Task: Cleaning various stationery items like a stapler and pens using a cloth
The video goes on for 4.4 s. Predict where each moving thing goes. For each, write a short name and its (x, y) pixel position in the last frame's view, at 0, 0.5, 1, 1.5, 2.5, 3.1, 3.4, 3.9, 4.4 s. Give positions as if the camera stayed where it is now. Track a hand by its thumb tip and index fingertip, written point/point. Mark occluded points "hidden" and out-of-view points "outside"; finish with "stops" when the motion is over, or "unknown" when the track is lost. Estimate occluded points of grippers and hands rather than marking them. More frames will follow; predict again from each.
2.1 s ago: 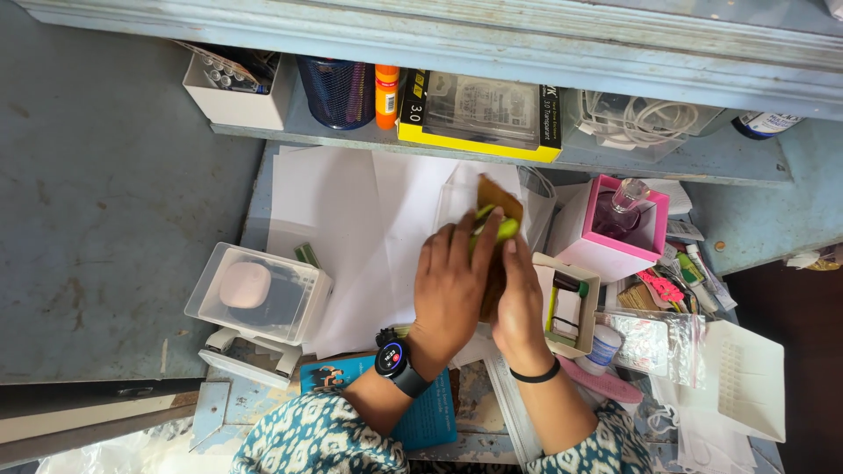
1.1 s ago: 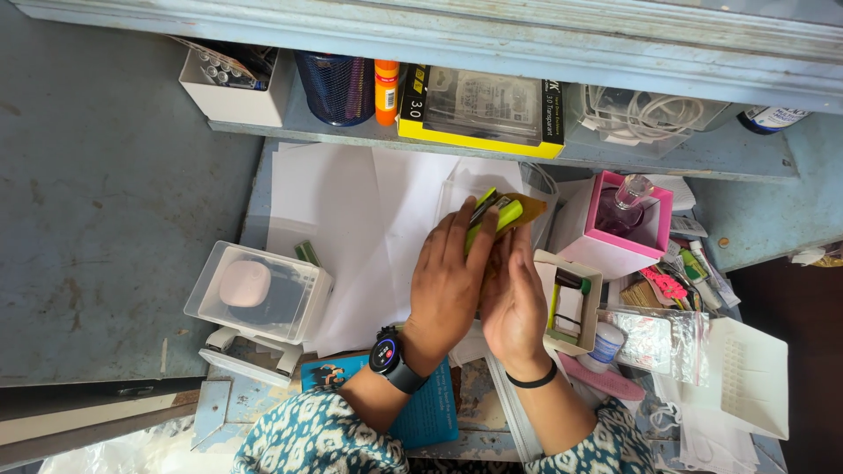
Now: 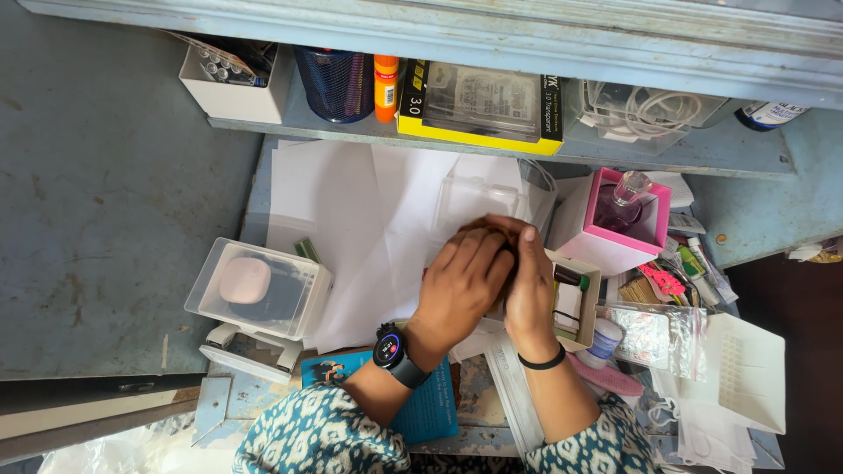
lime green stapler: (481, 233) (489, 225) (477, 247) (477, 188) (497, 224) (485, 244) (452, 224) (509, 228) (508, 213)
mustard brown cloth: (498, 244) (507, 256) (499, 201) (466, 214) (515, 222) (510, 234) (484, 260) (507, 261) (511, 246)
left hand: (512, 248)/(507, 257) (465, 244)/(466, 222) (488, 253)/(480, 222) (441, 233)/(452, 207) (508, 255)/(476, 228) (503, 254)/(476, 198) (478, 237)/(438, 201) (496, 250)/(476, 221) (497, 253)/(472, 222)
right hand: (528, 228)/(490, 216) (557, 241)/(539, 202) (497, 256)/(493, 206) (472, 272)/(456, 225) (524, 249)/(522, 199) (539, 250)/(521, 194) (486, 245)/(487, 209) (548, 233)/(563, 202) (525, 264)/(551, 211)

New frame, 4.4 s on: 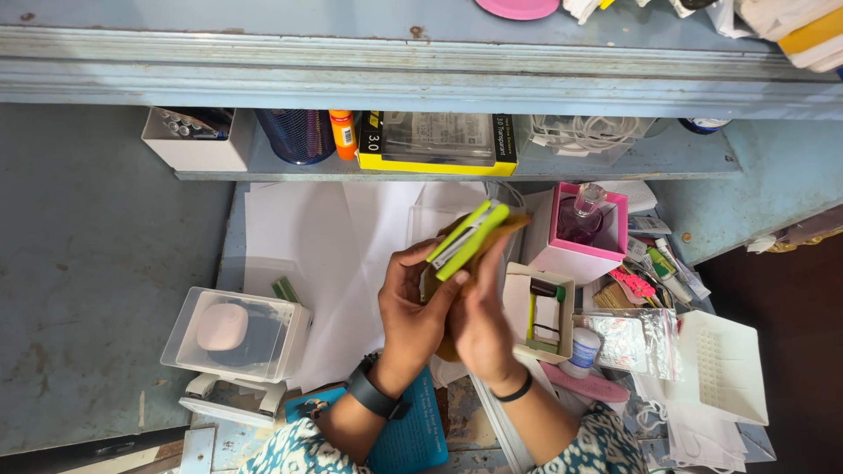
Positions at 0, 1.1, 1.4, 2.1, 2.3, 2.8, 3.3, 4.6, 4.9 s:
lime green stapler: (468, 238) (469, 258) (483, 256) (448, 272) (432, 262) (427, 258) (418, 249) (439, 262) (454, 266)
mustard brown cloth: (474, 270) (494, 272) (478, 286) (456, 315) (449, 315) (485, 271) (446, 299) (448, 328) (452, 332)
left hand: (461, 278)/(435, 250) (452, 282)/(433, 256) (459, 280)/(443, 249) (432, 266)/(424, 230) (427, 262)/(417, 229) (398, 253)/(393, 220) (415, 252)/(411, 223) (431, 262)/(422, 231) (450, 276)/(436, 238)
right hand: (487, 287)/(510, 232) (524, 259)/(536, 211) (516, 263)/(487, 223) (483, 272)/(451, 243) (455, 280)/(443, 244) (549, 246)/(521, 219) (439, 279)/(442, 240) (468, 274)/(439, 255) (484, 263)/(449, 275)

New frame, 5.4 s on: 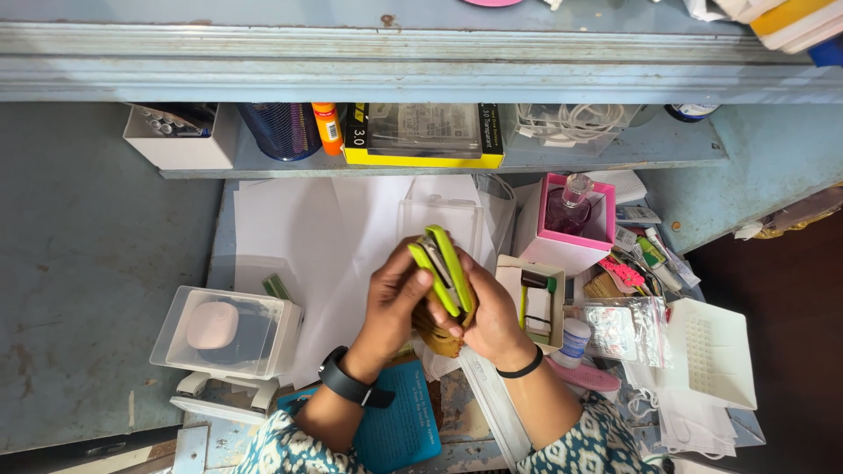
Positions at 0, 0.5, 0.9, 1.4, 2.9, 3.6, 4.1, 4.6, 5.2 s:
lime green stapler: (443, 270) (451, 267) (427, 291) (395, 226) (405, 244) (429, 291) (418, 272) (443, 304) (480, 256)
mustard brown cloth: (441, 329) (479, 270) (432, 249) (398, 265) (435, 270) (442, 251) (426, 259) (458, 275) (479, 286)
left hand: (425, 268)/(437, 238) (439, 256)/(451, 240) (429, 250)/(454, 242) (377, 236)/(414, 234) (390, 247)/(400, 222) (419, 259)/(441, 248) (396, 263)/(428, 250) (417, 273)/(440, 291) (468, 289)/(449, 250)
right hand: (463, 262)/(430, 273) (497, 253)/(502, 208) (437, 274)/(437, 227) (399, 294)/(393, 252) (428, 273)/(431, 248) (442, 277)/(443, 244) (429, 291)/(413, 267) (452, 284)/(463, 256) (523, 236)/(526, 225)

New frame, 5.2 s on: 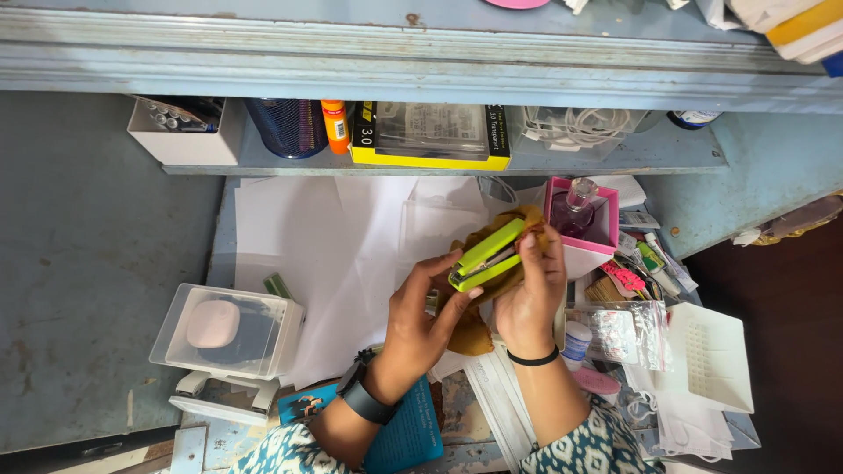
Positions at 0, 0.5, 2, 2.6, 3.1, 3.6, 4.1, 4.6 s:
lime green stapler: (487, 255) (488, 264) (477, 258) (473, 256) (480, 257) (450, 255) (430, 240) (418, 230)
mustard brown cloth: (485, 286) (479, 270) (492, 256) (491, 259) (526, 250) (484, 251) (478, 251) (463, 259)
left hand: (475, 289)/(457, 249) (481, 299)/(466, 252) (481, 290)/(467, 263) (474, 285)/(458, 255) (472, 280)/(453, 253) (468, 276)/(429, 246) (447, 266)/(438, 233) (428, 261)/(423, 224)
right hand: (530, 236)/(532, 225) (516, 235)/(505, 223) (489, 257)/(512, 218) (477, 259)/(510, 221) (565, 236)/(564, 215) (513, 259)/(483, 231) (498, 275)/(465, 242) (455, 284)/(439, 259)

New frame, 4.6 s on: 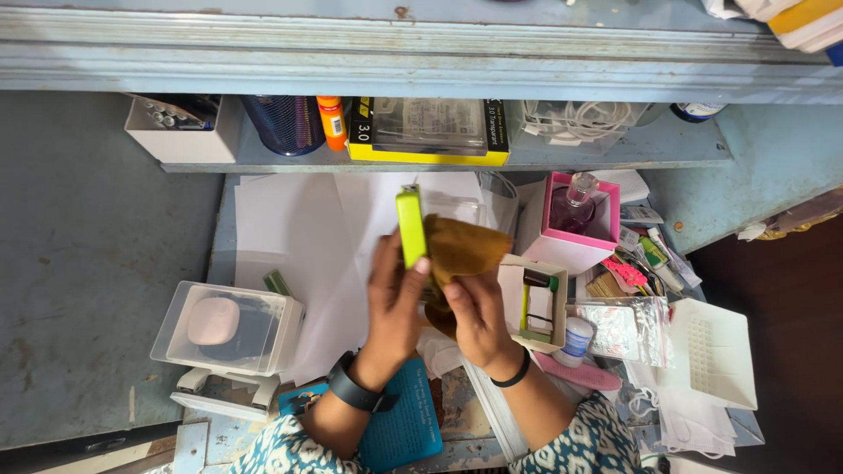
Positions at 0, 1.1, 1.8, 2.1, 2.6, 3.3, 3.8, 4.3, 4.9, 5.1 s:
lime green stapler: (412, 228) (440, 249) (423, 231) (455, 260) (411, 245) (415, 242) (414, 250) (395, 256) (423, 258) (423, 267)
mustard brown cloth: (458, 257) (485, 249) (458, 245) (480, 236) (479, 260) (475, 255) (466, 246) (442, 252) (467, 264) (466, 266)
left hand: (423, 259)/(417, 222) (451, 273)/(420, 230) (444, 261)/(413, 221) (475, 294)/(449, 245) (430, 262)/(405, 240) (444, 261)/(407, 226) (433, 255)/(392, 241) (371, 267)/(400, 248) (442, 268)/(420, 242) (451, 274)/(429, 246)
right hand: (450, 282)/(434, 257) (512, 244)/(485, 215) (448, 285)/(435, 243) (479, 277)/(453, 240) (509, 247)/(490, 259) (452, 267)/(467, 252) (448, 278)/(443, 235) (421, 296)/(417, 269) (492, 259)/(466, 240) (494, 257)/(468, 244)

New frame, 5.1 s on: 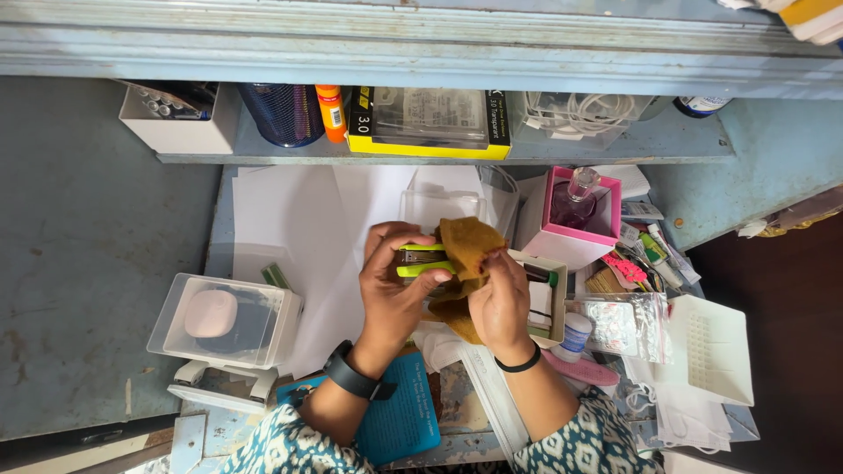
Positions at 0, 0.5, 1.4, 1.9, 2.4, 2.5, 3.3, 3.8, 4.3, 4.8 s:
lime green stapler: (424, 261) (437, 281) (393, 252) (393, 256) (399, 251) (396, 252) (446, 281) (436, 307) (445, 312) (449, 310)
mustard brown cloth: (466, 261) (463, 261) (444, 258) (439, 260) (444, 260) (442, 259) (541, 249) stops
left hand: (452, 268)/(430, 240) (451, 284)/(426, 215) (401, 233)/(393, 226) (410, 242)/(399, 230) (419, 242)/(410, 233) (417, 240)/(407, 232) (458, 285)/(444, 262) (439, 317)/(426, 292) (455, 325)/(436, 304) (451, 290)/(437, 278)
right hand: (494, 251)/(469, 238) (479, 268)/(458, 264) (423, 269)/(432, 253) (415, 276)/(425, 256) (420, 274)/(430, 254) (418, 276)/(430, 255) (583, 234)/(605, 217) (578, 236)/(595, 219) (565, 235)/(579, 222) (569, 233)/(580, 223)

